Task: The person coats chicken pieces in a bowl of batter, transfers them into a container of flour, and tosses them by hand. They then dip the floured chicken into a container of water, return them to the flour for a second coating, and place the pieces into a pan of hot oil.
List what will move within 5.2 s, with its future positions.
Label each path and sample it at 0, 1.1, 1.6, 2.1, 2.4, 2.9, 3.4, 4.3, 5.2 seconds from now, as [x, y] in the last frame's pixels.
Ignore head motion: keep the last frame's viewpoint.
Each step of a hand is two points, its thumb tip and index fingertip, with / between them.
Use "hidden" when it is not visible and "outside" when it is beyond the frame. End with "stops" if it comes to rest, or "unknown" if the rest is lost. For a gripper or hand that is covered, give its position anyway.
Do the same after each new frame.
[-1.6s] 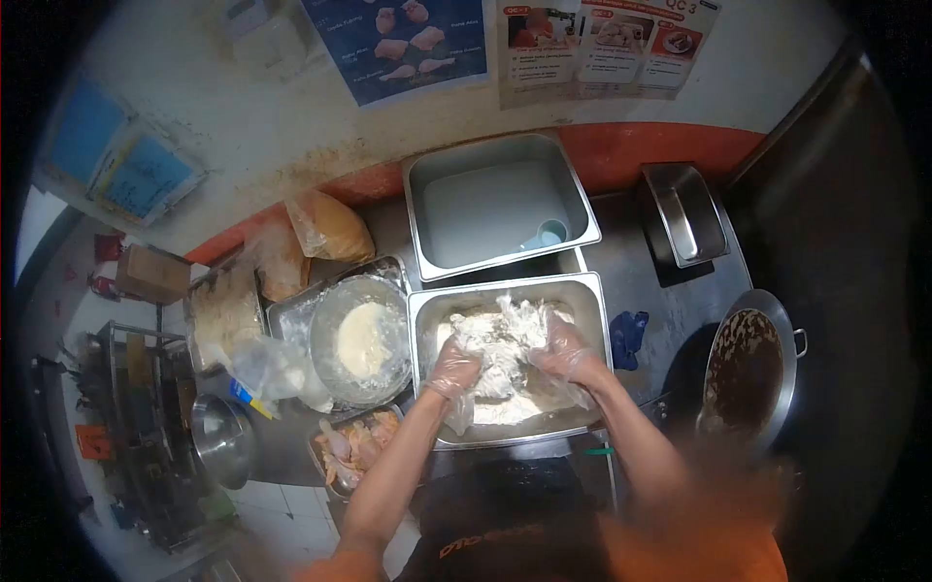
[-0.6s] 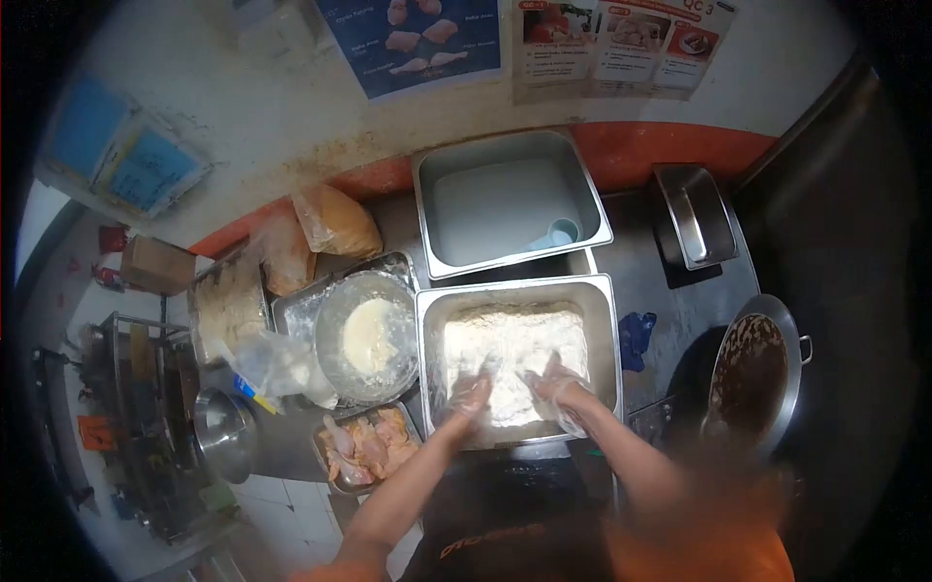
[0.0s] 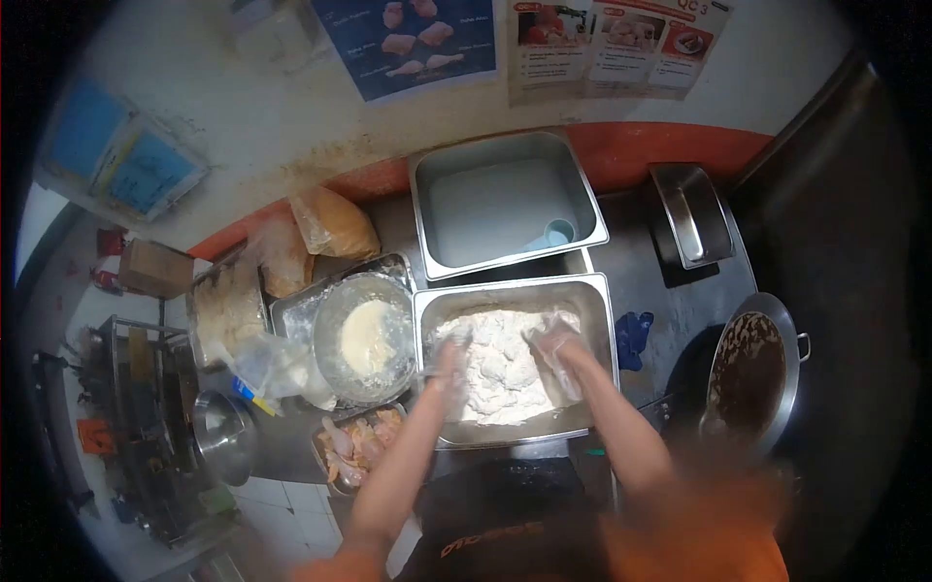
left hand: [463, 334]/[475, 338] [463, 302]/[476, 309] [486, 351]/[482, 358] [457, 302]/[467, 308] [477, 327]/[490, 316] [487, 344]/[485, 323] [475, 307]/[487, 313] [467, 359]/[469, 346] [468, 376]/[465, 373]
right hand: [519, 335]/[530, 331] [517, 301]/[511, 314] [495, 372]/[525, 335] [543, 319]/[549, 315] [525, 351]/[528, 346] [514, 350]/[532, 327] [510, 326]/[520, 324] [533, 363]/[539, 334] [536, 379]/[537, 362]

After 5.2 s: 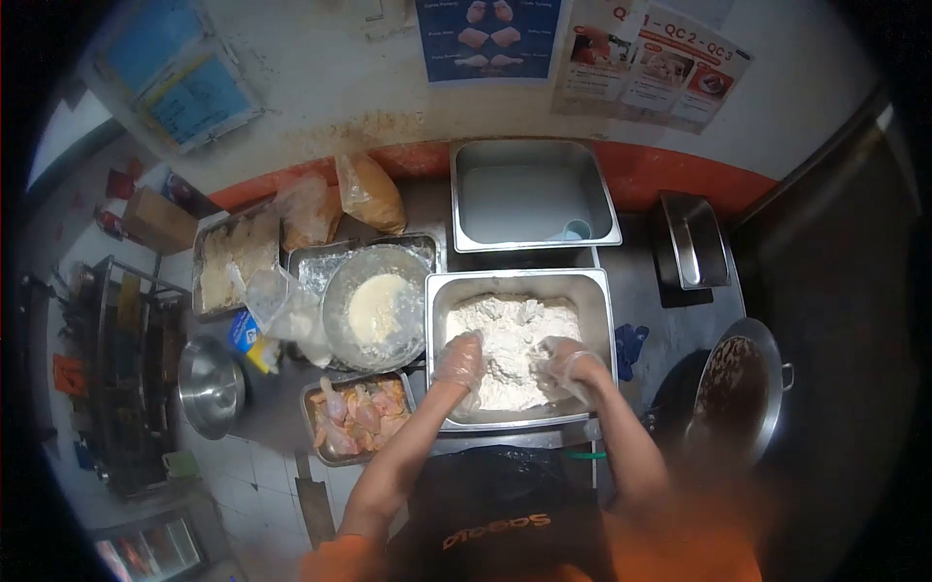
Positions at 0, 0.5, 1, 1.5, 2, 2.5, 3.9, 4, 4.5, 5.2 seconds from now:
flour-coated chicken piece: hidden [543, 342] [527, 326] [543, 329] [629, 328] [733, 404] hidden hidden hidden hidden
flour-coated chicken piece: hidden [482, 318] [476, 310] [453, 310] [462, 322] [482, 322] [514, 315] [516, 315] [722, 344] hidden
left hand: [478, 349]/[476, 347] [498, 329]/[495, 309] [496, 335]/[485, 285] [463, 322]/[461, 299] [471, 335]/[467, 307] [490, 350]/[487, 318] [508, 330]/[515, 307] [492, 329]/[499, 308] [468, 347]/[472, 324] [502, 351]/[493, 318]
right hand: [541, 363]/[543, 348] [545, 352]/[548, 333] [530, 337]/[530, 321] [542, 345]/[546, 321] [630, 342]/[633, 320] [748, 392]/[742, 397] [525, 337]/[527, 304] [536, 333]/[536, 309] [732, 350]/[736, 338] [740, 335]/[746, 327]

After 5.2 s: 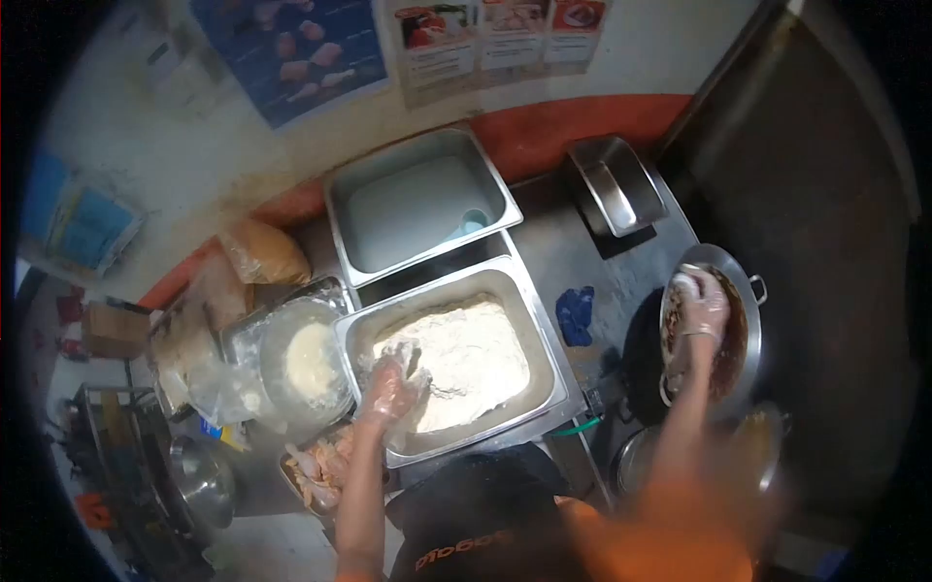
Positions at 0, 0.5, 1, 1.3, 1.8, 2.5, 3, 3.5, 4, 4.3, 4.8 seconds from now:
flour-coated chicken piece: hidden hidden hidden hidden hidden hidden hidden [461, 353] [434, 356] [438, 366] [442, 376]
left hand: [425, 375]/[408, 344] [382, 385]/[375, 364] [383, 415]/[375, 395] [384, 417]/[377, 396] [386, 419]/[378, 396] [387, 420]/[379, 395] [416, 405]/[423, 377] [397, 369]/[394, 361] [421, 362]/[410, 351] [415, 376]/[405, 369] [385, 363]/[383, 341]
right hand: [683, 282]/[687, 270] [587, 418]/[585, 416] unknown

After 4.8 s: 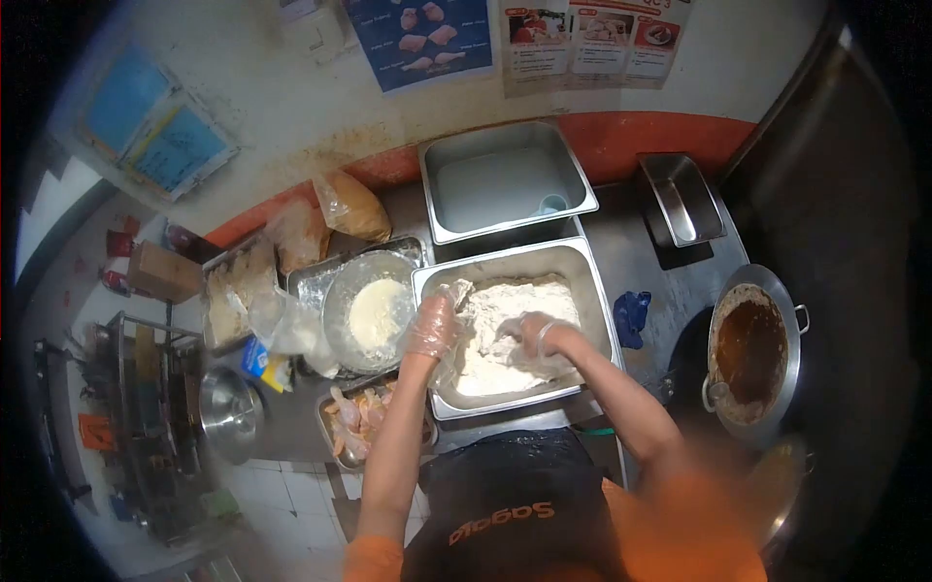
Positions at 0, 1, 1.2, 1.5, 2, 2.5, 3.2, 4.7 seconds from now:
flour-coated chicken piece: [505, 340] [650, 294] [746, 315] [750, 337] hidden hidden hidden hidden
flour-coated chicken piece: hidden hidden hidden hidden hidden [500, 323] [512, 311] [487, 304]
left hand: [457, 315]/[458, 294] [475, 318]/[467, 273] [466, 329]/[458, 280] [462, 329]/[458, 290] [479, 341]/[471, 301] [474, 360]/[474, 351] [474, 308]/[475, 310] [473, 314]/[463, 274]
right hand: [513, 359]/[503, 333] [651, 296]/[642, 288] [746, 312]/[742, 305] [748, 337]/[754, 332] [762, 253]/[769, 244] [517, 336]/[520, 314] [533, 327]/[533, 304] [517, 319]/[508, 306]

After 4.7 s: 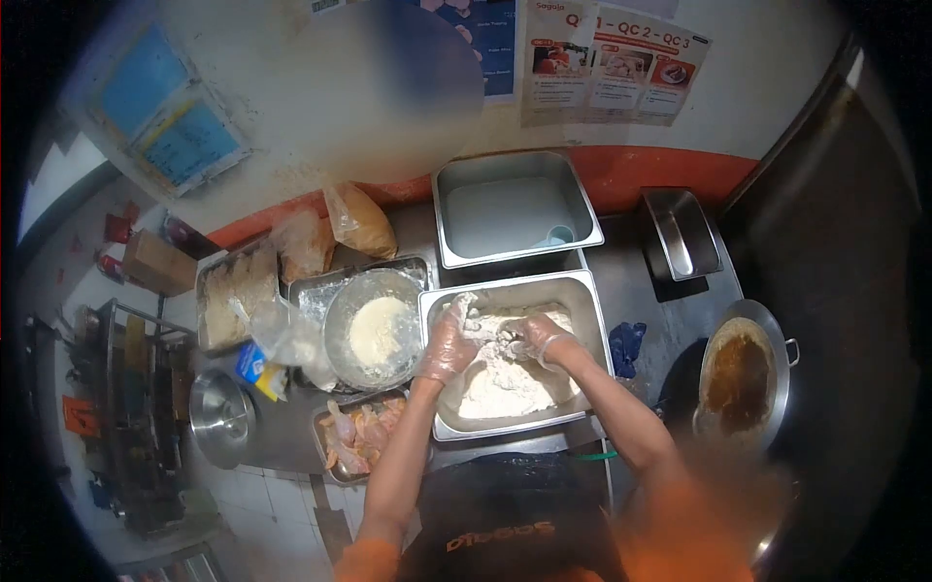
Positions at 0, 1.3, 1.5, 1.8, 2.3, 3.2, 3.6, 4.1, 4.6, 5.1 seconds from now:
flour-coated chicken piece: [492, 330] [735, 357] [759, 395] [746, 413] hidden hidden hidden hidden hidden hidden
flour-coated chicken piece: hidden hidden hidden hidden hidden hidden hidden hidden [484, 344] [511, 342]
left hand: [479, 339]/[471, 299] [454, 350]/[442, 309] [460, 347]/[448, 308] [477, 339]/[465, 300] [451, 350]/[440, 311] [494, 374]/[483, 376] [495, 387]/[488, 366] [482, 355]/[478, 334] [475, 335]/[485, 331] [499, 342]/[499, 338]
right hand: [519, 346]/[511, 332] [741, 359]/[743, 344] [761, 391]/[765, 384] [755, 409]/[758, 406] [776, 390]/[778, 384] [514, 377]/[521, 335] [540, 347]/[539, 322] [544, 345]/[538, 341] [540, 364]/[539, 355] [525, 349]/[515, 328]

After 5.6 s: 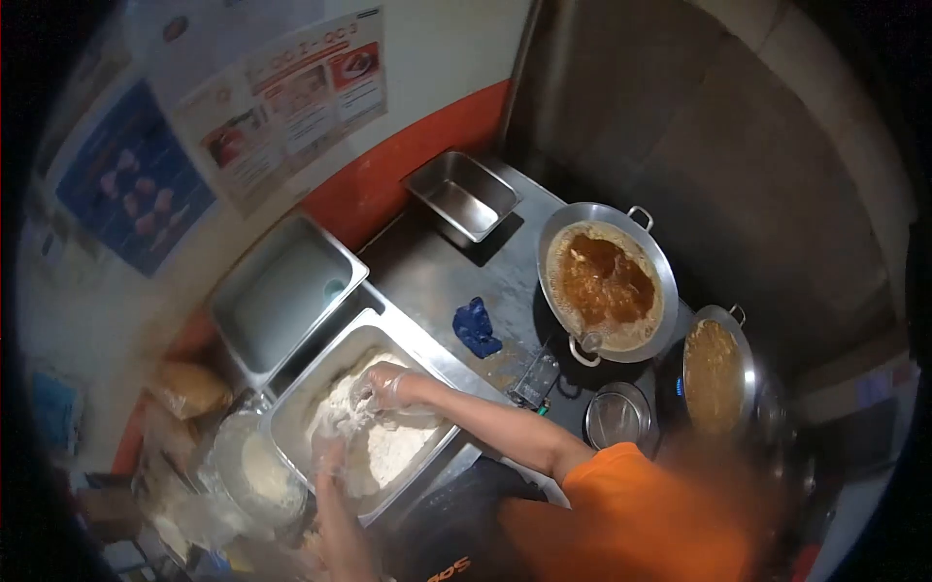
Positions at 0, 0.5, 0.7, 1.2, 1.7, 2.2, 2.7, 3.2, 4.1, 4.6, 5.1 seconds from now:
flour-coated chicken piece: [349, 402] [539, 276] [599, 265] hidden hidden hidden hidden hidden hidden hidden hidden
flour-coated chicken piece: hidden hidden hidden hidden hidden hidden [369, 404] [363, 407] [358, 373] [465, 308] [593, 263]
left hand: [344, 430]/[337, 412] [301, 449]/[297, 434] [303, 449]/[299, 434] [337, 429]/[303, 405] [376, 452]/[363, 447] [350, 456]/[336, 434] [337, 451]/[314, 425] [358, 456]/[352, 453] [344, 441]/[335, 428] [354, 437]/[339, 424] [360, 445]/[345, 429]
right hand: [375, 407]/[360, 403] [552, 273]/[546, 254] [601, 256]/[595, 252] [513, 217]/[508, 206] [370, 406]/[353, 402] [403, 436]/[398, 418] [385, 425]/[369, 399] [373, 414]/[362, 392] [373, 378]/[366, 367] [494, 318]/[483, 293] [595, 264]/[585, 252]

